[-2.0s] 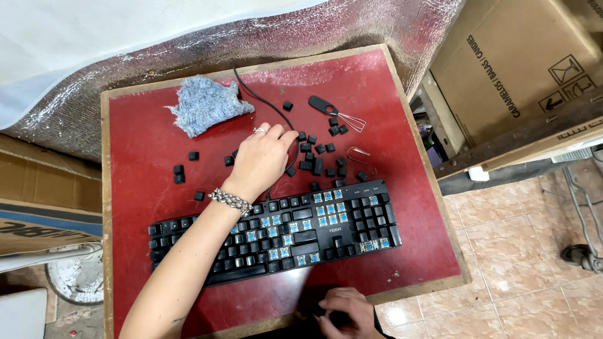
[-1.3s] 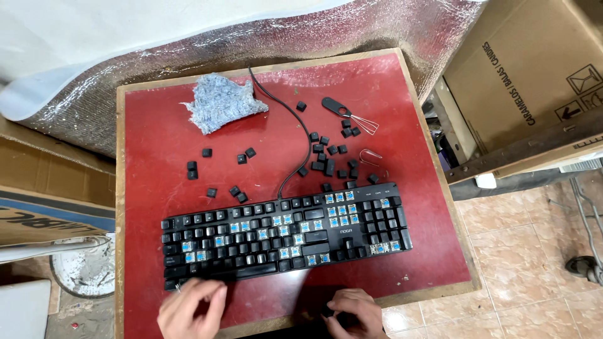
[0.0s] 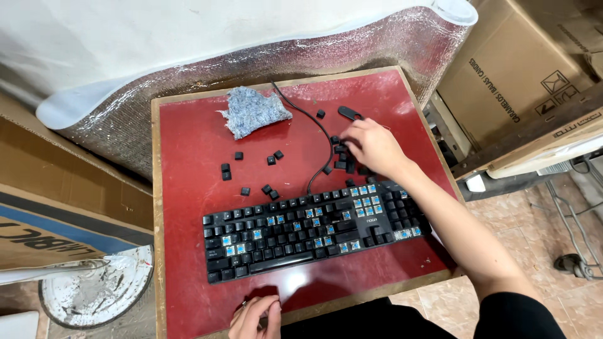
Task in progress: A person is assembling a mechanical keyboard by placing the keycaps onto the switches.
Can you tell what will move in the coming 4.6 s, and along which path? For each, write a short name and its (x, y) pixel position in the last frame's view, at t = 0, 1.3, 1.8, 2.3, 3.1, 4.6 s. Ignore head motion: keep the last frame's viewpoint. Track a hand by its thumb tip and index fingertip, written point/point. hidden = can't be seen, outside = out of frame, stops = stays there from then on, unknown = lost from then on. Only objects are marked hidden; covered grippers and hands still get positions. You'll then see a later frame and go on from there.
small black keycap: hidden (411, 183) (407, 192) (407, 191) (404, 193) (410, 192)
left hand: (274, 299)/(276, 298) (271, 291)/(273, 287) (277, 289)/(277, 286) stops
right hand: (349, 144)/(343, 139) (412, 189)/(407, 181) (412, 197)/(405, 191) (408, 194)/(404, 193) (405, 194)/(406, 195) (415, 197)/(407, 190)

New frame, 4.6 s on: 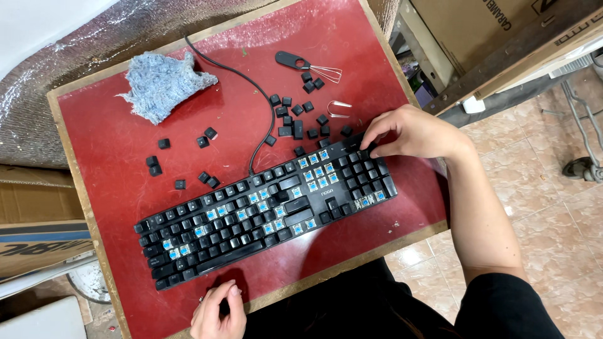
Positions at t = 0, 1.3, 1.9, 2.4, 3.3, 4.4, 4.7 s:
small black keycap: (365, 153) (364, 151) (356, 156) (357, 163) stops
left hand: (231, 283)/(232, 282) (233, 283)/(235, 283) (236, 289)/(236, 287) (235, 292)/(236, 290) stops
right hand: (372, 158)/(361, 151) (363, 153)/(362, 150) (358, 154)/(355, 152) (311, 143)/(309, 139) (316, 130)/(315, 129) (321, 140)/(324, 142) (323, 137)/(328, 143)

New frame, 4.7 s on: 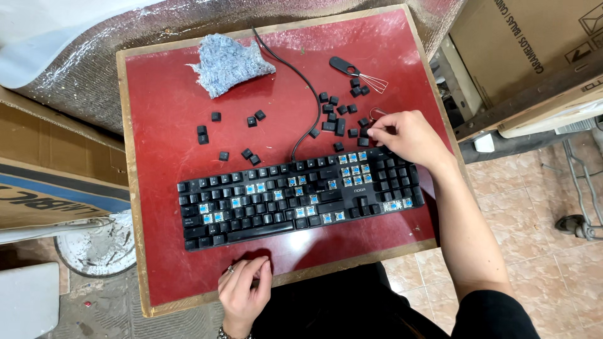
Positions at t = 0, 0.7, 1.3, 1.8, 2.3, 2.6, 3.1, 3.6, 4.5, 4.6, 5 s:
wide black keycap: (340, 126) (340, 126) (341, 126) (372, 142) (409, 206) (402, 203) stops
right hand: (369, 132)/(371, 139) (367, 125)/(364, 126) (345, 130)/(340, 118) (373, 151)/(372, 139) (403, 210)/(403, 204) (403, 211)/(399, 204) (400, 209)/(396, 204) (402, 207)/(395, 205) (411, 214)/(407, 209) (421, 214)/(417, 211) (410, 212)/(405, 210)

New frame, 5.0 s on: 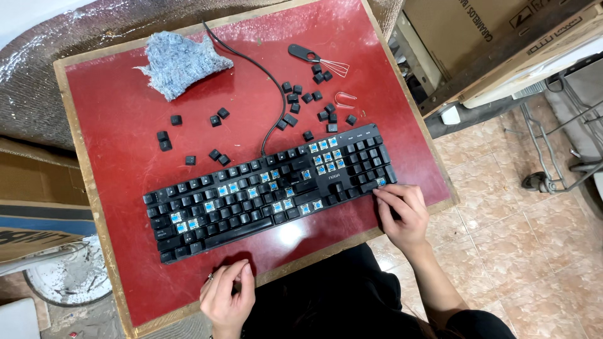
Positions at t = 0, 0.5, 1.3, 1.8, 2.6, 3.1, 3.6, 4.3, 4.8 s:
left hand: (245, 264)/(246, 263) (243, 265)/(244, 263) (234, 270)/(235, 268) (215, 273)/(223, 272) (242, 267)/(242, 266) (243, 267)/(244, 267) (241, 268)/(241, 266) (231, 271)/(233, 269) (231, 269)/(235, 268)
right hand: (380, 193)/(376, 192) (387, 193)/(378, 195) (387, 194)/(378, 196) (387, 195)/(378, 198) (388, 196)/(378, 199) (387, 195)/(378, 197) (385, 195)/(377, 196) (369, 195)/(381, 166) (372, 188)/(377, 164)

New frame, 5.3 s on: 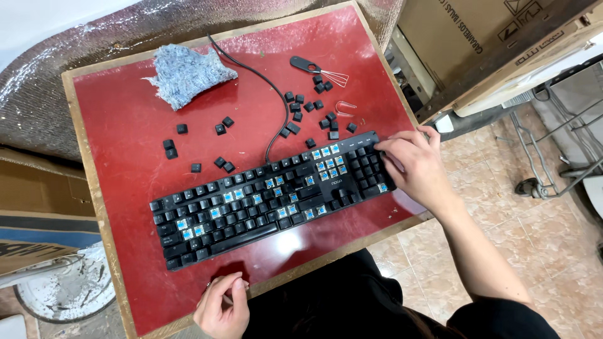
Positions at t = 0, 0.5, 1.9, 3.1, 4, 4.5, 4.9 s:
wire keycap puller with black handle: (318, 70) (318, 70) (411, 151) (384, 158) (386, 159) (439, 139) (400, 145)
small black keycap: (369, 150) (369, 150) (369, 150) (369, 158) (369, 160) (402, 151) (370, 160)
left hand: (236, 276)/(239, 274) (235, 276)/(239, 275) (397, 222)/(397, 188) (403, 224)/(393, 181) (398, 227)/(392, 183) (404, 230)/(392, 182) (396, 225)/(390, 184)
right hand: (385, 155)/(378, 149) (354, 127)/(349, 125) (407, 156)/(401, 151) (376, 159)/(375, 160) (376, 161)/(374, 159) (413, 142)/(413, 145) (379, 153)/(380, 152)

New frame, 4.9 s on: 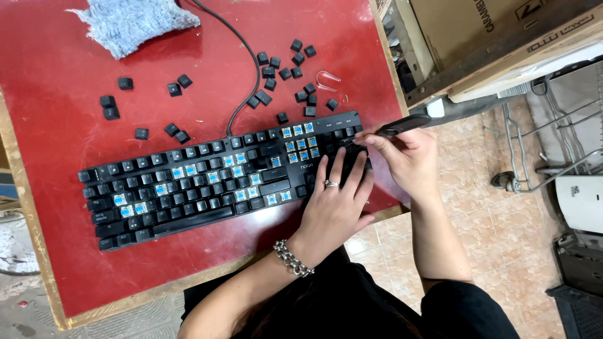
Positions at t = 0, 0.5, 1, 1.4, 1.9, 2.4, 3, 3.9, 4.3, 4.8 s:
wire keycap puller with black handle: (384, 131) (360, 130) (365, 117) (361, 73) (348, 86) (343, 87) stops
small black keycap: (348, 143) (333, 147) (338, 163) (338, 163) (338, 163) (337, 164) (336, 181) (298, 187) (256, 181) (228, 182)
left hand: (369, 216)/(368, 172) (328, 187)/(321, 169) (327, 190)/(322, 173) (271, 235)/(271, 229) (230, 243)/(232, 240) (230, 244)/(231, 242) (230, 245)/(231, 242) (227, 245)/(228, 239) (223, 244)/(224, 239) (222, 243)/(222, 239)
right hand: (359, 136)/(361, 136) (342, 134)/(340, 136) (346, 120)/(346, 120) (360, 86)/(364, 77) (351, 100)/(350, 86) (342, 173)/(331, 162) (339, 187)/(338, 175) (298, 198)/(294, 186) (265, 184)/(260, 175) (240, 182)/(227, 178)

